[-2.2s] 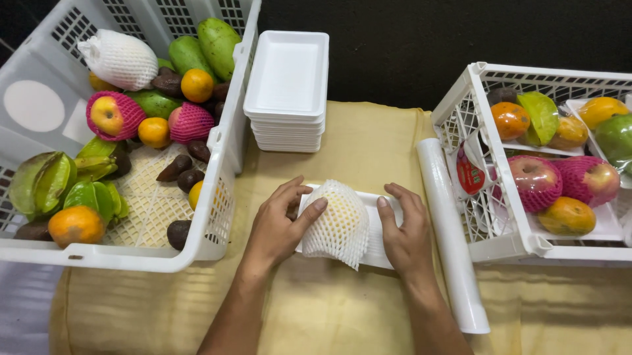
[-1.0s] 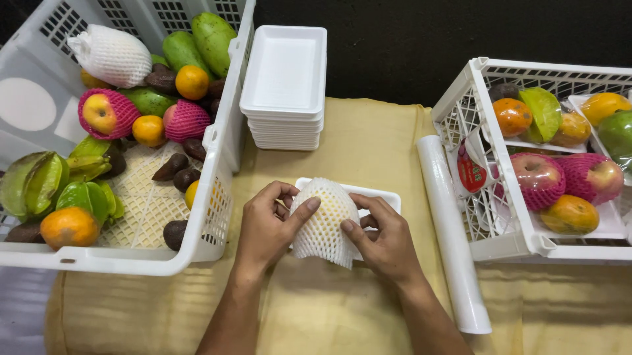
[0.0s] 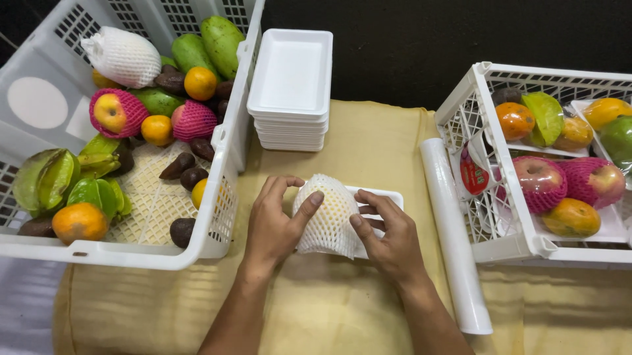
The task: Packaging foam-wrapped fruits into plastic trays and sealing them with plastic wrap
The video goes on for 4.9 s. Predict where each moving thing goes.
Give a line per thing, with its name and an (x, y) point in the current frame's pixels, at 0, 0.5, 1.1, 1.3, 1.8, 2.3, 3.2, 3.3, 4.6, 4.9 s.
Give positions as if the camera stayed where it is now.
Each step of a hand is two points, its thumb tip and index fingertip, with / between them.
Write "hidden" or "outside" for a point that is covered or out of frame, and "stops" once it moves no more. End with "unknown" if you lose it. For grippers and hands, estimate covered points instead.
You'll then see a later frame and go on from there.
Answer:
yellow fruit in white foam net: (325, 215) (323, 217) (323, 217) (323, 217) (323, 217) (323, 217) (328, 215) (330, 217) (333, 227) (337, 239)
fruit in white foam net: (124, 57) (124, 57) (124, 57) (130, 54) (104, 22) (226, 63) (407, 208) (401, 221) (418, 241) (418, 241)
left hand: (321, 194)/(303, 186) (188, 146)/(187, 111) (143, 37)/(75, 27) (154, 55)/(130, 49) (128, 30)/(82, 7) (268, 133)/outside (348, 225)/(328, 171) (349, 224)/(333, 176) (322, 207)/(305, 174) (343, 252)/(321, 211)
right hand: (352, 217)/(360, 193) (358, 217)/(363, 195) (358, 218)/(365, 194) (360, 218)/(366, 194) (367, 221)/(377, 192) (296, 101)/(265, 51) (394, 222)/(406, 166) (390, 235)/(399, 182) (446, 253)/(450, 222) (442, 249)/(453, 225)

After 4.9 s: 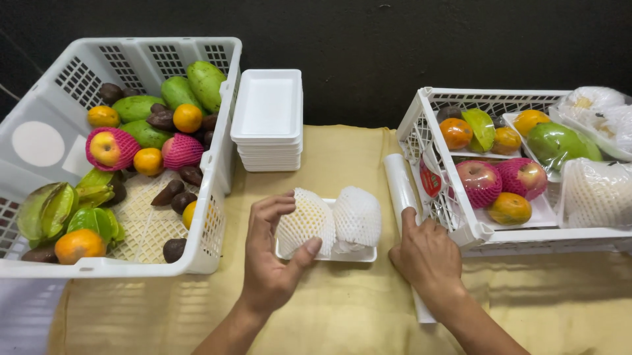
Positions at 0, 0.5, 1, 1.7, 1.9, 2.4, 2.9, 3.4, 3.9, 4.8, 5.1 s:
roll of plastic wrap: (412, 235) (364, 243) (353, 257) (340, 251) (335, 252) (333, 253) (332, 256) (320, 253) (325, 245) (357, 236) (359, 229)
left hand: (313, 239)/(294, 209) (368, 245)/(348, 202) (365, 254)/(351, 217) (361, 258)/(341, 214) (353, 260)/(339, 214) (343, 253)/(339, 214) (341, 253)/(340, 218) (312, 222)/(325, 215) (305, 214)/(307, 215) (296, 211)/(312, 226) (291, 204)/(305, 214)
right hand: (408, 243)/(414, 221) (359, 297)/(388, 263) (385, 221)/(391, 206) (390, 195)/(385, 201) (399, 197)/(397, 203) (408, 190)/(386, 180) (377, 196)/(377, 202) (382, 188)/(380, 176) (328, 285)/(338, 234) (365, 270)/(366, 213) (369, 260)/(371, 202)

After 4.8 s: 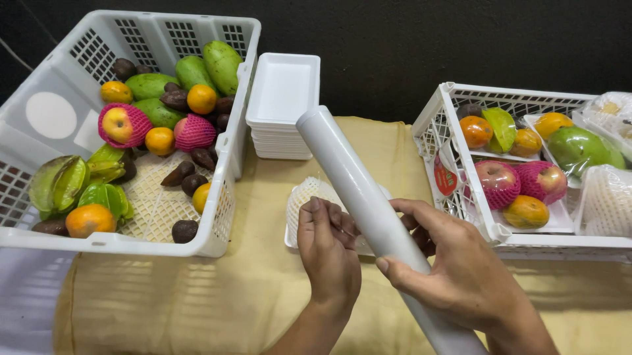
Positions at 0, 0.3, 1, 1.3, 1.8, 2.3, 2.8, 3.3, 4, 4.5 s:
roll of plastic wrap: (383, 229) (389, 222) (387, 210) (387, 214) (324, 223) (334, 228) (331, 222) (348, 210) (339, 198) (348, 185)
left hand: (314, 200)/(329, 216) (309, 193)/(323, 203) (367, 221)/(379, 224) (361, 234)/(368, 218) (326, 239)/(334, 218) (330, 244)/(330, 210) (337, 234)/(324, 190) (360, 236)/(337, 187) (357, 239)/(339, 170) (363, 226)/(328, 154)
right hand: (384, 264)/(388, 206) (390, 254)/(395, 196) (388, 250)/(389, 194) (385, 249)/(390, 194) (349, 289)/(369, 231) (350, 247)/(342, 256) (364, 238)/(355, 249) (374, 256)/(352, 248) (358, 247)/(346, 260) (328, 274)/(325, 276)

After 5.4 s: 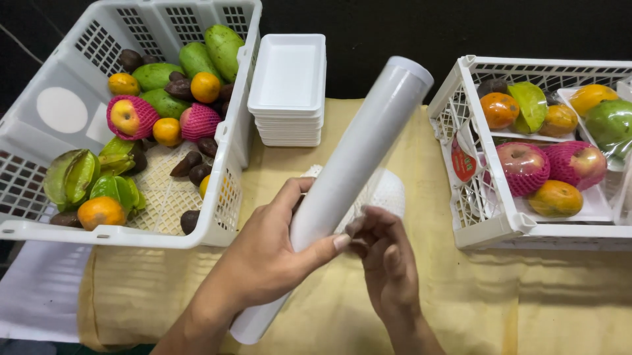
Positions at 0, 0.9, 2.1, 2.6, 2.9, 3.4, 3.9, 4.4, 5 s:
roll of plastic wrap: (328, 202) (322, 220) (313, 212) (282, 204) (282, 202) (277, 199) (298, 200) (272, 186) (288, 205)
left hand: (346, 242)/(327, 194) (331, 257)/(315, 220) (319, 236)/(327, 222) (290, 222)/(300, 215) (288, 223)/(298, 213) (286, 213)/(301, 205) (300, 223)/(314, 214) (276, 206)/(291, 196) (282, 236)/(309, 217)
right hand: (394, 251)/(368, 212) (415, 167)/(408, 173) (340, 226)/(305, 208) (343, 237)/(343, 247) (348, 237)/(347, 244) (356, 236)/(356, 244) (305, 264)/(295, 251) (321, 265)/(322, 273) (306, 251)/(287, 225)

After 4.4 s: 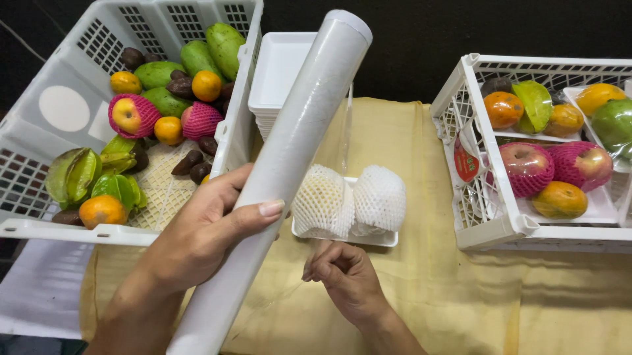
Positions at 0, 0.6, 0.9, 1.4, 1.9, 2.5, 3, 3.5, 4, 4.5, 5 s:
roll of plastic wrap: (271, 187) (287, 207) (259, 195) (252, 203) (233, 208) (293, 217) (317, 222) (348, 215) (395, 174) (412, 157) (385, 167)
left hand: (274, 207)/(290, 197) (280, 239)/(308, 218) (259, 212)/(272, 206) (234, 241)/(265, 216) (209, 238)/(242, 222) (292, 217)/(308, 210) (309, 220)/(322, 208) (310, 212)/(353, 185) (310, 192)/(335, 209) (275, 193)/(299, 211) (239, 203)/(258, 218)
right hand: (321, 266)/(322, 273) (305, 252)/(287, 225) (321, 247)/(323, 248) (349, 215)/(316, 182) (348, 191)/(343, 190) (373, 219)/(393, 191) (322, 270)/(326, 219) (372, 271)/(359, 213) (401, 218)/(400, 176) (395, 199)/(418, 164) (376, 208)/(381, 184)

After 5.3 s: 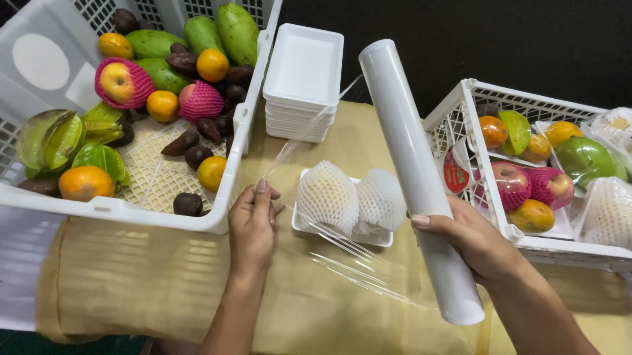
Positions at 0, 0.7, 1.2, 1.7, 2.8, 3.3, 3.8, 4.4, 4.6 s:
yellow fruit in white foam net: (328, 198) (328, 198) (328, 198) (328, 198) (328, 198) (328, 198) (328, 198) (351, 213) (353, 216)
fruit in white foam net: (381, 200) (381, 200) (381, 200) (381, 200) (381, 200) (381, 200) (381, 200) (392, 202) (394, 204)
white foam tray: (352, 219) (352, 219) (352, 219) (352, 219) (352, 219) (352, 219) (352, 219) (380, 223) (384, 226)
roll of plastic wrap: (422, 187) (430, 184) (442, 190) (437, 193) (436, 197) (426, 203) (423, 200) (432, 207) (436, 210)
left hand: (263, 183)/(275, 199) (259, 191)/(272, 205) (255, 201)/(266, 217) (253, 199)/(256, 213) (283, 202)/(273, 206) (297, 208)/(290, 186) (309, 184)/(321, 195) (345, 205)/(322, 187) (346, 205)/(328, 186)
right hand: (419, 220)/(416, 216) (426, 214)/(419, 197) (444, 225)/(433, 217) (437, 219)/(433, 223) (441, 222)/(429, 219) (431, 228)/(418, 220) (425, 228)/(415, 224) (433, 241)/(420, 230) (436, 244)/(425, 234)

